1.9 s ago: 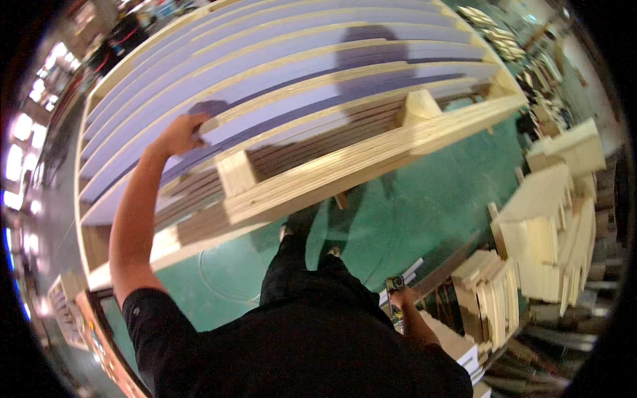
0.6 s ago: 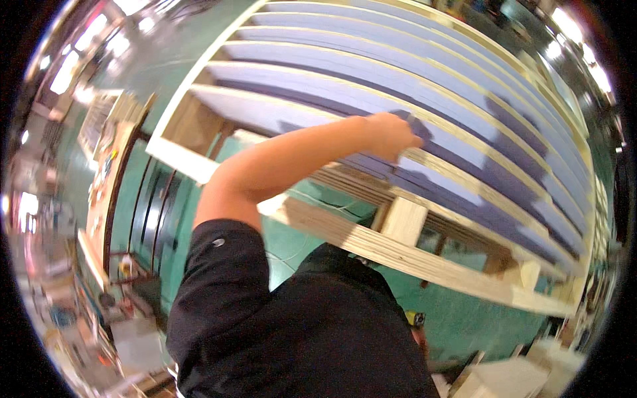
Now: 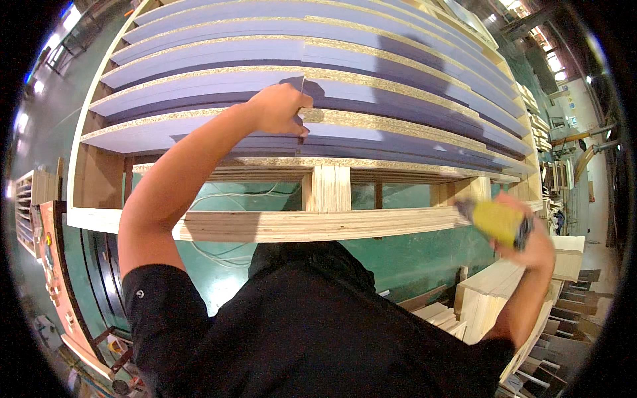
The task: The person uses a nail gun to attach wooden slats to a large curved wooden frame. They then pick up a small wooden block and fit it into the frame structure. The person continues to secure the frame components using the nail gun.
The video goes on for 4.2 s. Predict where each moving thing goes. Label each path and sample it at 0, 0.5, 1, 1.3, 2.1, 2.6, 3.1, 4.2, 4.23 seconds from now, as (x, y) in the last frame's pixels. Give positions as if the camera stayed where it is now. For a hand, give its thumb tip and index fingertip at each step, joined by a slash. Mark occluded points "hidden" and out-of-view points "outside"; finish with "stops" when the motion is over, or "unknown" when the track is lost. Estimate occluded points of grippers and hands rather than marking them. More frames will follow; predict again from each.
yellow and black pneumatic nail gun: (500, 223) (350, 91) (345, 90) (406, 107) (497, 139) (494, 136) (493, 109) (330, 46) (332, 45)
left hand: (301, 135)/(299, 112) (301, 132)/(301, 113) (300, 134)/(304, 107) (299, 132)/(297, 111) (433, 142)/(433, 126) (434, 142)/(433, 129) (436, 144)/(435, 128) (298, 86)/(298, 66) (297, 86)/(297, 67)
right hand: (494, 250)/(501, 204) (369, 112)/(344, 94) (360, 115)/(341, 100) (421, 129)/(404, 110) (504, 157)/(500, 136) (502, 153)/(495, 134) (501, 123)/(496, 110) (349, 58)/(345, 55) (352, 59)/(348, 56)

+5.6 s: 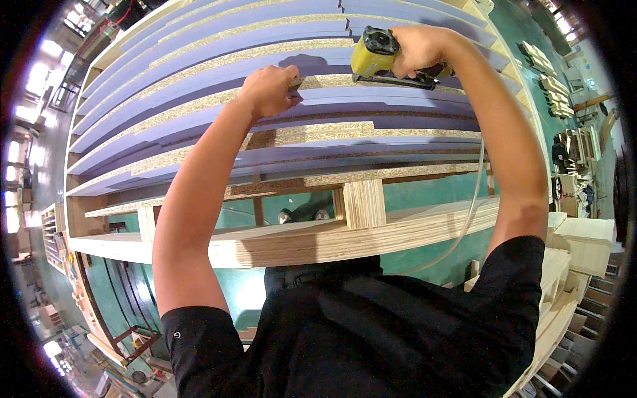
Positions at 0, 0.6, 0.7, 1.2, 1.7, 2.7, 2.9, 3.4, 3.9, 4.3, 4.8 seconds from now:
yellow and black pneumatic nail gun: (380, 58) (414, 75) (464, 110) (500, 256) (446, 245) (417, 236) (389, 238) (285, 258) (194, 266) (152, 269) (138, 257)
left hand: (295, 98)/(290, 80) (279, 103)/(276, 84) (274, 104)/(272, 85) (285, 103)/(288, 83) (299, 104)/(288, 86) (210, 351)/(212, 345) (285, 320)/(287, 318) (276, 329)/(280, 328) (231, 333)/(235, 332) (195, 330)/(201, 331) (138, 315)/(142, 315)
right hand: (402, 75)/(392, 64) (414, 105)/(414, 92) (454, 140)/(458, 122) (484, 259)/(483, 260) (419, 259)/(419, 255) (416, 237)/(420, 233) (395, 248)/(399, 242) (318, 246)/(323, 240) (218, 253)/(212, 243) (176, 262)/(177, 252) (153, 251)/(159, 247)

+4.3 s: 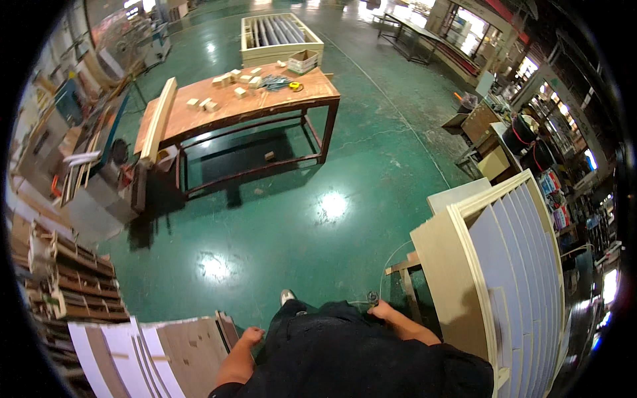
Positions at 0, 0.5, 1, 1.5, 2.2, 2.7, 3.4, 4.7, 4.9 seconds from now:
yellow and black pneumatic nail gun: (373, 299) (360, 264) (355, 47) (318, 77) (311, 82) stops
long curved laminated wooden beam: (159, 119) (159, 119) (159, 119) (159, 119) (159, 119) (159, 119) (158, 142) (163, 110) (165, 112)
left hand: (264, 328)/(262, 332) (250, 221)/(249, 226) (257, 190)/(255, 197) (265, 136)/(266, 139) (294, 193)/(293, 200) (220, 195)/(221, 200) (157, 164)/(155, 168) (161, 134)/(158, 150) (173, 134)/(170, 149)
right hand: (369, 313)/(373, 307) (354, 260)/(356, 265) (354, 57)/(356, 44) (322, 81)/(318, 74) (313, 86)/(313, 81) (221, 126)/(215, 124) (163, 129)/(153, 133) (171, 100)/(167, 114) (168, 99)/(164, 109)

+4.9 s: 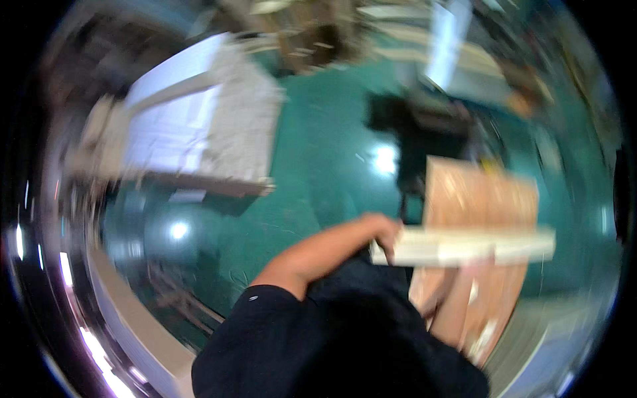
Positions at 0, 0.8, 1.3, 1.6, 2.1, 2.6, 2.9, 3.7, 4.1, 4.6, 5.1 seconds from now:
long curved laminated wooden beam: (463, 246) (209, 172) (145, 315) (147, 356) (161, 388) (169, 393) (172, 397) stops
left hand: (387, 262)/(391, 238) (280, 275)/(262, 253) (167, 336)/(159, 331) (145, 350)/(137, 346) (164, 389)/(153, 385) (176, 396)/(164, 390) outside/(157, 395) outside/(167, 396) stops
right hand: (494, 252)/(485, 236) (224, 244)/(233, 201) (173, 309)/(164, 295) (150, 336)/(148, 327) (152, 377)/(156, 370) (164, 386)/(162, 380) (169, 386)/(160, 385) stops

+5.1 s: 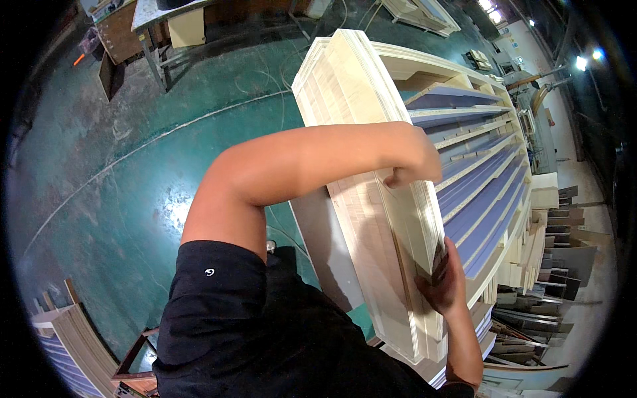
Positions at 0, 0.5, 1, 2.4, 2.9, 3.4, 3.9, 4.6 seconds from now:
long curved laminated wooden beam: (403, 179) (402, 194) (407, 259) (396, 260) (443, 330) (450, 343) (469, 350) (495, 299)
left hand: (385, 181)/(415, 177) (383, 179)/(415, 176) (360, 171)/(402, 157) (350, 163)/(394, 155) (439, 265)/(489, 259) (481, 376)/(497, 365) (492, 349)/(500, 341) (499, 300)/(498, 307)
right hand: (421, 279)/(445, 239) (418, 287)/(453, 244) (408, 301)/(439, 278) (420, 299)/(434, 282) (446, 356)/(468, 343) (395, 396)/(410, 392) (424, 376)/(433, 374) (462, 338)/(467, 335)

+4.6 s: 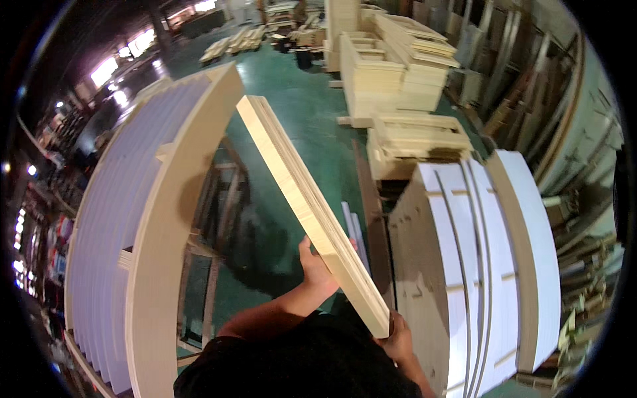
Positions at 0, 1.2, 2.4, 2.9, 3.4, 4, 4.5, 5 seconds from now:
long curved laminated wooden beam: (323, 227) (250, 71) (197, 67) (187, 75) (183, 89) stops
left hand: (303, 237)/(340, 233) (253, 62)/(269, 58) (209, 54)/(204, 62) (200, 69)/(188, 71) (193, 81)/(183, 85) stops
right hand: (374, 335)/(389, 313) (312, 84)/(310, 75) (206, 67)/(194, 68) (167, 78)/(160, 74) (157, 95)/(150, 99) stops

